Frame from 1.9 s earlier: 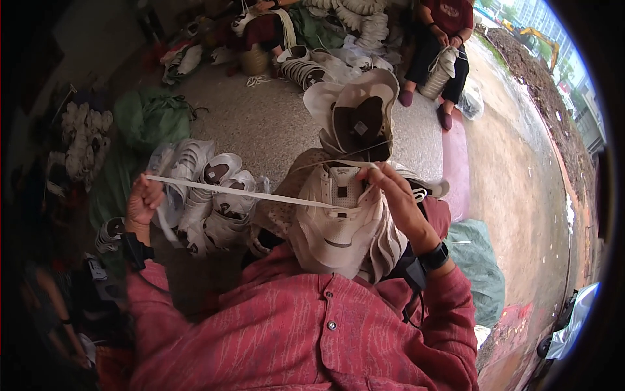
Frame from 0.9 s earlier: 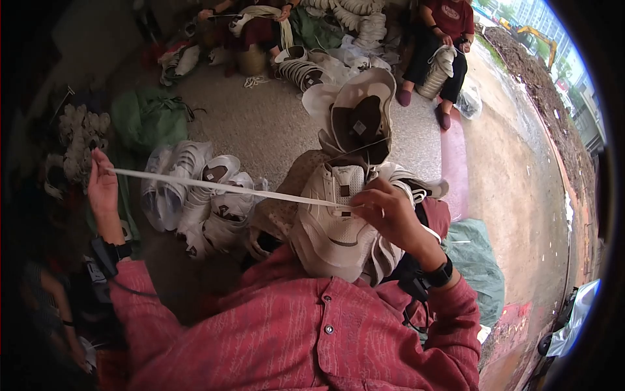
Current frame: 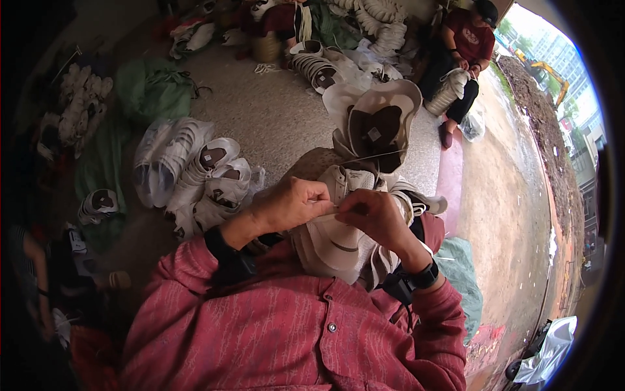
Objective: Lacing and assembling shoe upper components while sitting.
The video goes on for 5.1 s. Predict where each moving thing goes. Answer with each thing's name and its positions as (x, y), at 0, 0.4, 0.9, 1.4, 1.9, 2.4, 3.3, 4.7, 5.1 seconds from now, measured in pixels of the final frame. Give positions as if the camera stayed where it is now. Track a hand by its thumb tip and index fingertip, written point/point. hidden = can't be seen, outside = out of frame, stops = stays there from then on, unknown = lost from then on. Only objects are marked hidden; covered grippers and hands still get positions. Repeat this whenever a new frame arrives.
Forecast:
white flat shoelace: (335, 208) (332, 208) (330, 219) (334, 219) (333, 218) (368, 204) (375, 204) (357, 203) (368, 206)
left hand: (328, 206)/(323, 208) (334, 208)/(326, 206) (328, 213)/(348, 192) (334, 217)/(329, 200) (333, 217)/(328, 202) (353, 219)/(346, 208) (357, 211)/(356, 205) (207, 150)/(212, 143) (348, 193)/(354, 186)
right hand: (341, 217)/(344, 211) (339, 217)/(343, 214) (351, 216)/(350, 212) (345, 210)/(342, 204) (345, 214)/(339, 207) (399, 168)/(382, 171) (516, 184)/(510, 177) (466, 186)/(458, 180) (397, 203)/(391, 210)

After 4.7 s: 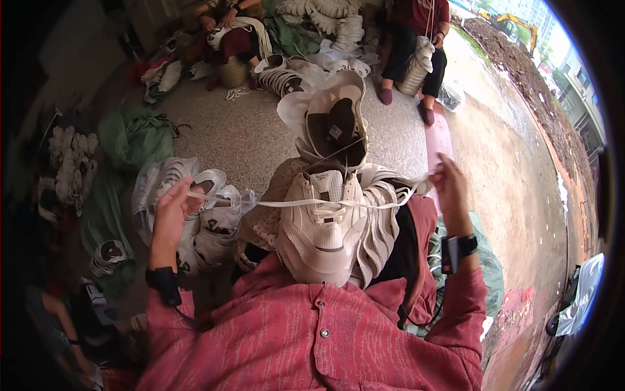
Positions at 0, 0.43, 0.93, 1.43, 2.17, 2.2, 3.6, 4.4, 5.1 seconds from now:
white flat shoelace: (332, 203) (341, 205) (343, 207) (327, 221) (331, 204) (331, 202) (341, 213) (349, 210) (324, 204)
left hand: (184, 186)/(189, 179) (312, 197)/(316, 188) (340, 188)/(332, 192) (342, 217)/(325, 209) (160, 175)/(163, 189) (168, 182)/(170, 195) (340, 209)/(343, 203) (341, 204)/(337, 203) (261, 185)/(262, 167)
right hand: (446, 157)/(437, 154) (374, 193)/(371, 202) (380, 192)/(371, 210) (344, 316)/(327, 320) (463, 186)/(457, 195) (458, 181)/(452, 189) (360, 205)/(354, 217) (351, 200)/(352, 187) (354, 172)/(350, 180)

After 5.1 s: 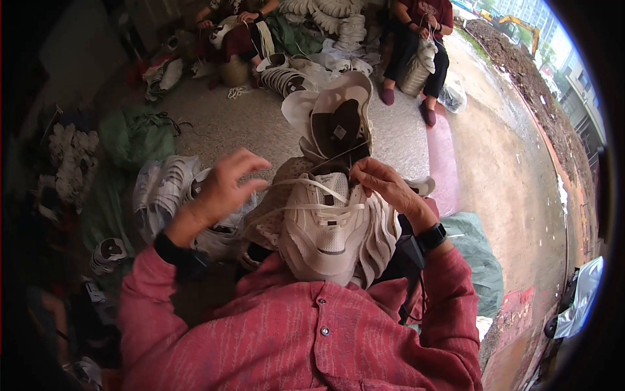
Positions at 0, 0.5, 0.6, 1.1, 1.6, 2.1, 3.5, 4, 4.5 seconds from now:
white flat shoelace: (327, 203) (331, 208) (332, 209) (328, 207) (325, 207) (302, 215) (346, 202) (317, 213) (341, 204)
left hand: (264, 184)/(266, 166) (322, 212)/(321, 204) (324, 207)/(320, 201) (311, 207)/(308, 214) (128, 178)/(130, 178) (122, 172)/(130, 157) (311, 201)/(306, 205) (311, 210)/(310, 193) (316, 218)/(308, 202)
right hand: (358, 172)/(353, 180) (340, 200)/(342, 195) (340, 193)/(339, 189) (358, 163)/(353, 159) (487, 205)/(482, 201) (341, 211)/(341, 203) (322, 219)/(325, 215) (337, 186)/(334, 182) (370, 155)/(365, 154)

